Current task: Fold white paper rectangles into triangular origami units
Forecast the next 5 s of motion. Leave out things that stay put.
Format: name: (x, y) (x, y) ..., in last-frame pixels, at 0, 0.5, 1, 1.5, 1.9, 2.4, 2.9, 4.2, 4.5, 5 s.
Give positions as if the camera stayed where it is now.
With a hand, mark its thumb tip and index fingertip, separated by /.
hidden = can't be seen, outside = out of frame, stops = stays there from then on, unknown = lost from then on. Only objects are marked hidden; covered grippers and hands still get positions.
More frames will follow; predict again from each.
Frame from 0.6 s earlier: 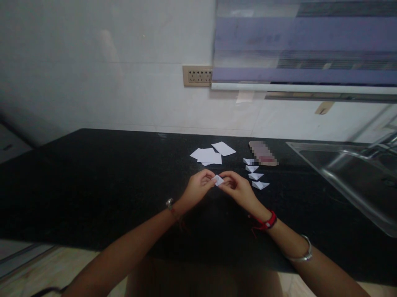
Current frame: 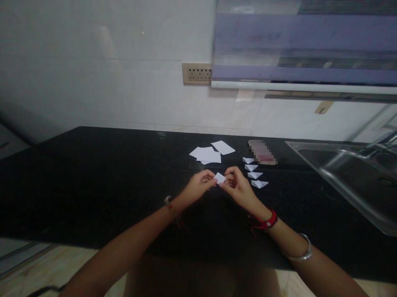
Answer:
white triangular origami unit: (220, 178) (218, 181) (218, 185) (219, 189) (219, 184) (217, 182) (218, 181) (216, 178) (215, 189) (219, 186)
left hand: (218, 182)/(217, 181) (218, 182)/(217, 183) (219, 185)/(217, 188) (218, 184)/(216, 189) (219, 184)/(216, 189) (216, 180)/(216, 183) (216, 178)/(216, 182) (212, 173)/(212, 174) (217, 179)/(215, 181) (218, 182)/(217, 177)
right hand: (221, 184)/(225, 176) (221, 182)/(220, 183) (222, 183)/(220, 187) (220, 184)/(219, 188) (221, 182)/(220, 184) (222, 181)/(220, 183) (224, 178)/(223, 181) (224, 177)/(222, 176) (217, 187)/(218, 186) (222, 187)/(221, 185)

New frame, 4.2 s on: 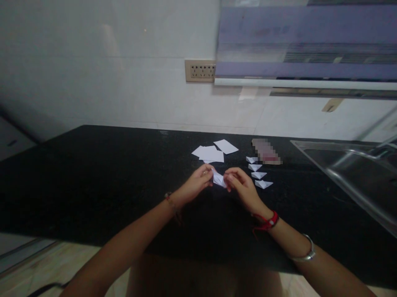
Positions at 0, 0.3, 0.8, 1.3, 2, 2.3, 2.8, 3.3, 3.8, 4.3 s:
white triangular origami unit: (218, 178) (218, 189) (221, 186) (222, 180) (221, 186) (223, 187) (220, 187) (221, 189) (219, 188) (217, 186)
left hand: (215, 172)/(214, 174) (219, 179)/(217, 181) (220, 182)/(219, 177) (222, 190)/(216, 176) (217, 189)/(217, 189) (216, 186)/(217, 189) (215, 186)/(216, 188) stops
right hand: (227, 177)/(225, 176) (220, 187)/(220, 186) (224, 187)/(223, 185) (225, 183)/(226, 175) (224, 193)/(220, 182) (225, 192)/(220, 183) (224, 192)/(221, 191) (222, 194)/(219, 191) (223, 194)/(218, 186) (222, 191)/(218, 191)

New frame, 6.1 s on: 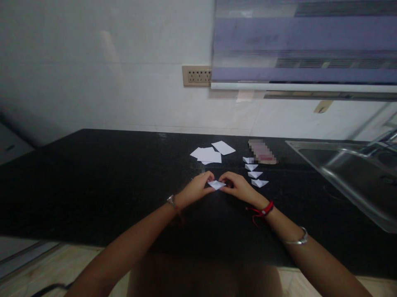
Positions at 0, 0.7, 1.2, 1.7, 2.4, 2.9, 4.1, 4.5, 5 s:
white triangular origami unit: (216, 185) (216, 184) (222, 179) (270, 192) (264, 193) (273, 177) (265, 166) stops
left hand: (215, 189)/(215, 182) (212, 184)/(213, 178) (216, 180)/(216, 175) (257, 191)/(257, 188) (255, 192)/(256, 193) (268, 177)/(270, 174) (261, 161)/(260, 163) (259, 162)/(257, 164) (210, 164)/(211, 166)
right hand: (221, 188)/(219, 182) (224, 185)/(220, 180) (231, 180)/(229, 180) (280, 194)/(277, 194) (273, 193)/(270, 193) (282, 179)/(280, 178) (271, 168)/(269, 166) (276, 163)/(272, 160) (233, 161)/(230, 161)

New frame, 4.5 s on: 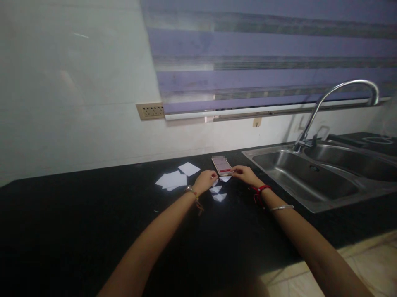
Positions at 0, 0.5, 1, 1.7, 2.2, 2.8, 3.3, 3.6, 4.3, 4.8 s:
white paper rectangle: (177, 181) (177, 181) (177, 181) (175, 181) (175, 179) (174, 181) (173, 180) (172, 181) (173, 192) (176, 208)
left hand: (216, 177)/(217, 179) (172, 189)/(174, 191) (157, 192)/(161, 192) (158, 195)/(161, 196) (159, 195)/(162, 197) (157, 194)/(160, 191) (157, 194)/(157, 188) (158, 196)/(158, 189) (157, 195)/(161, 187) (164, 208)/(164, 204)
right hand: (232, 174)/(229, 172) (193, 182)/(191, 182) (176, 188)/(174, 184) (179, 188)/(177, 189) (179, 185)/(178, 184) (178, 187)/(177, 187) (177, 186)/(178, 188) (176, 185)/(178, 187) (179, 193)/(177, 183) (182, 203)/(174, 200)

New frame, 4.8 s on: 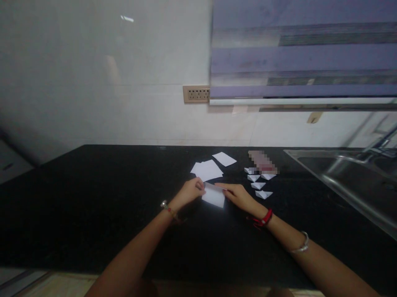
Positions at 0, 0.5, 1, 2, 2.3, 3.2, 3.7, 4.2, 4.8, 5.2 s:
white paper rectangle: (214, 195) (215, 197) (214, 198) (215, 199) (214, 200) stops
left hand: (204, 192)/(204, 189) (208, 192)/(207, 186) (206, 197)/(208, 190) (208, 205)/(211, 191) (208, 204)/(211, 191) (205, 206)/(211, 195) (208, 205)/(211, 194) (205, 202)/(211, 199) (204, 206)/(210, 197) (202, 206)/(211, 198)
right hand: (224, 191)/(214, 186) (226, 196)/(214, 192) (226, 202)/(213, 191) (223, 200)/(216, 194) (221, 203)/(214, 194) (220, 207)/(213, 199) stops

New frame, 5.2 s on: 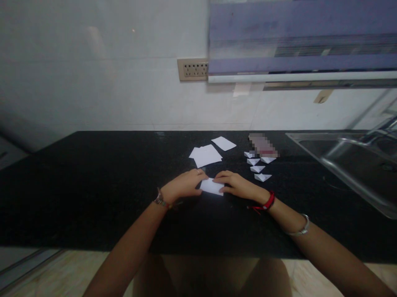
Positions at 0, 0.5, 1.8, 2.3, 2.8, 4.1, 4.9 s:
left hand: (201, 190)/(210, 182) (203, 191)/(209, 185) (201, 184)/(207, 185) (202, 183)/(206, 185) (204, 184)/(210, 183) (199, 180)/(200, 180) (212, 178)/(213, 181)
right hand: (219, 191)/(212, 183) (220, 191)/(212, 184) (219, 184)/(213, 182) (223, 182)/(221, 183) (230, 184)/(228, 185) (224, 184)/(220, 183) (220, 179)/(217, 180)

